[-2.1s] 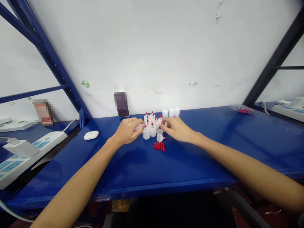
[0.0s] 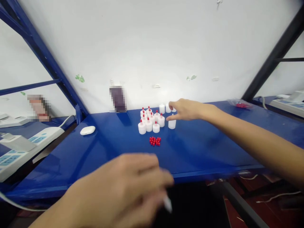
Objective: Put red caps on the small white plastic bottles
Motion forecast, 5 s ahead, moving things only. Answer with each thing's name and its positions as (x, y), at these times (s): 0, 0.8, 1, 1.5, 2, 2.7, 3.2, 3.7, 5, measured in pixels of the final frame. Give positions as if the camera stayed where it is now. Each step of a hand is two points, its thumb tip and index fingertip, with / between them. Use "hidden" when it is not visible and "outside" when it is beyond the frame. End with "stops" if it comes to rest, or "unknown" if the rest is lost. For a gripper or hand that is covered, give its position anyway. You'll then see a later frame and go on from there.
white plastic nozzle bottle: (172, 123) (149, 121) (148, 121) (146, 122) (138, 126) (145, 136) (145, 137) (146, 136) (138, 127)
small red cap: hidden hidden hidden hidden hidden hidden (161, 139) (158, 133) hidden
left hand: (145, 227)/(180, 205) (148, 131)/(145, 118) (146, 129)/(142, 116) (149, 133)/(145, 117) (142, 129)/(141, 121) (148, 141)/(147, 137) (148, 142)/(148, 139) (149, 143)/(148, 140) (143, 130)/(142, 121)
right hand: (166, 120)/(170, 112) (143, 127)/(148, 119) (141, 125)/(147, 119) (140, 126)/(144, 121) (148, 129)/(147, 121) (164, 142)/(162, 141) (165, 144)/(165, 144) (159, 135)/(158, 135) (153, 118)/(161, 123)

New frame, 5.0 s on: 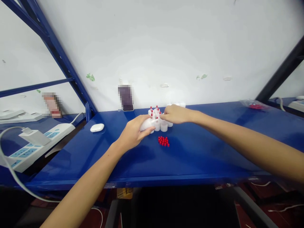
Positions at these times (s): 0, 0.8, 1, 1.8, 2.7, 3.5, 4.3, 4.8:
white plastic nozzle bottle: (147, 125) (154, 134) (154, 136) (154, 135) (149, 128) (151, 133) (156, 139) (157, 132)
small red cap: hidden hidden hidden (167, 132) (173, 121) stops
small red cap: hidden hidden hidden hidden hidden hidden (166, 138) (170, 126)
left hand: (153, 128)/(152, 119) (161, 139)/(160, 134) (160, 140)/(160, 134) (161, 140)/(159, 133) (157, 135)/(155, 124) (161, 138)/(155, 133) (166, 145)/(157, 142) (166, 138)/(158, 134)
right hand: (162, 117)/(170, 122) (171, 140)/(164, 139) (170, 139)/(168, 140) (168, 135)/(167, 136) (172, 123)/(183, 128) (172, 140)/(174, 143) (167, 141)/(171, 145) (162, 128)/(168, 139)

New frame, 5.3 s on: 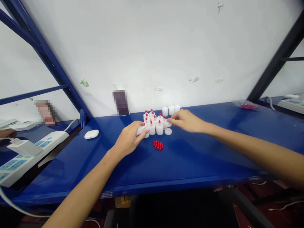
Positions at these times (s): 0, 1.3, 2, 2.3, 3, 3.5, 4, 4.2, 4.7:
white plastic nozzle bottle: (142, 130) (149, 141) (151, 140) (149, 144) (147, 139) (145, 136) (145, 138) (146, 140) (146, 142)
left hand: (148, 131)/(145, 127) (154, 144)/(154, 141) (155, 146)/(153, 143) (154, 149)/(152, 145) (153, 142)/(150, 141) (154, 140)/(150, 134) (155, 144)/(149, 139) (156, 145)/(149, 141) (157, 148)/(148, 143)
right hand: (167, 121)/(179, 124) (170, 147)/(171, 148) (162, 137)/(162, 136) (161, 144)/(162, 145) (162, 133)/(168, 139) (172, 120)/(180, 121) (165, 120)/(174, 120) (165, 121)/(175, 121) (162, 122)/(172, 125)

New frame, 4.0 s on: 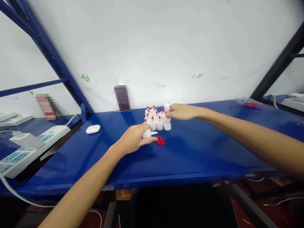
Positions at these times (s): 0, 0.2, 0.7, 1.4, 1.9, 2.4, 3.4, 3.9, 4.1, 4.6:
white plastic nozzle bottle: (147, 134) (148, 135) (148, 137) (149, 139) (150, 137) (147, 132) (134, 130) (137, 132) (139, 133) (144, 131)
white plastic nozzle bottle: (179, 106) (179, 106) (179, 106) (179, 106) (179, 106) (179, 106) (179, 106) (179, 106) (179, 106) (186, 111)
small red cap: hidden hidden hidden hidden (163, 134) (156, 129) (154, 128) stops
left hand: (157, 139)/(151, 134) (158, 141)/(151, 136) (158, 144)/(150, 139) (158, 145)/(150, 138) (160, 146)/(152, 138) (157, 136)/(151, 133) (141, 127)/(139, 134) (145, 130)/(141, 138) (148, 131)/(149, 138) (150, 133)/(151, 134)
right hand: (167, 116)/(177, 116) (167, 116)/(177, 117) (165, 118)/(174, 121) (167, 141)/(166, 141) (166, 136)/(164, 136) (160, 132)/(156, 133) (152, 128)/(155, 127) (174, 101)/(177, 102) (181, 105)/(182, 96) (184, 116)/(183, 109)

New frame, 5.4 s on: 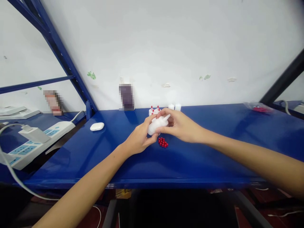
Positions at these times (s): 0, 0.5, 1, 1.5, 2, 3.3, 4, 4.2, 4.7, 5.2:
white plastic nozzle bottle: (159, 124) (148, 128) (151, 127) (153, 135) (155, 137) (136, 120) (145, 127) (149, 130) (152, 134) (154, 135)
small red cap: hidden hidden (169, 145) (168, 140) (168, 134) (156, 125) stops
left hand: (158, 134)/(157, 116) (154, 131)/(154, 122) (154, 131)/(155, 120) (156, 139)/(157, 132) (157, 141)/(159, 133) (142, 120)/(141, 116) (151, 128)/(147, 131) (154, 133)/(152, 131) (156, 137)/(156, 132) (157, 138)/(157, 136)
right hand: (156, 131)/(156, 122) (171, 137)/(171, 134) (171, 147)/(170, 147) (170, 143)/(175, 145) (169, 137)/(168, 139) (158, 130)/(164, 134) (172, 147)/(173, 147) (170, 141)/(170, 141) (166, 133)/(163, 134) (165, 134)/(166, 138)

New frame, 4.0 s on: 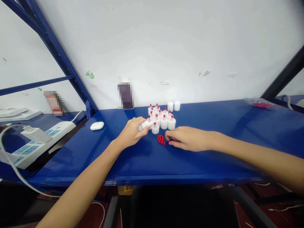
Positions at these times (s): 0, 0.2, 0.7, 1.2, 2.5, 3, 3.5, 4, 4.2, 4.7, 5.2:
white plastic nozzle bottle: (144, 125) (148, 128) (151, 132) (153, 133) (145, 128) (151, 133) (152, 132) (152, 129) (153, 128) (147, 122) (148, 122)
small red cap: hidden hidden hidden hidden hidden hidden (163, 133) (160, 125) (158, 122) hidden hidden
left hand: (150, 126)/(146, 129) (153, 131)/(151, 129) (155, 135)/(155, 130) (156, 136)/(156, 133) (151, 128)/(150, 130) (158, 134)/(159, 135) (159, 135)/(157, 133) (159, 132)/(156, 125) (158, 132)/(156, 126) (147, 124)/(151, 119) (153, 127)/(154, 118)
right hand: (172, 144)/(173, 144) (169, 139)/(170, 139) (164, 131)/(162, 132) (164, 131)/(165, 135) (168, 139)/(166, 138) (172, 138)/(173, 140) (167, 135)/(164, 134) (161, 127)/(163, 132) (159, 127)/(163, 133) (169, 130)/(175, 133) (168, 132)/(169, 132)

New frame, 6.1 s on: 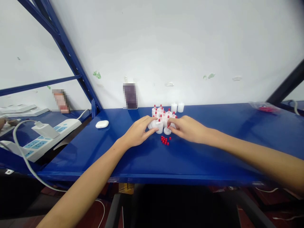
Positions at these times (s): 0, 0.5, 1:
white plastic nozzle bottle: (153, 124) (154, 124) (159, 127)
small red cap: (170, 138) (169, 133) (168, 126)
left hand: (158, 130)/(158, 120) (157, 129)/(159, 119) (163, 132)/(164, 124)
right hand: (171, 128)/(171, 128) (173, 140)/(172, 141) (173, 126)/(170, 125)

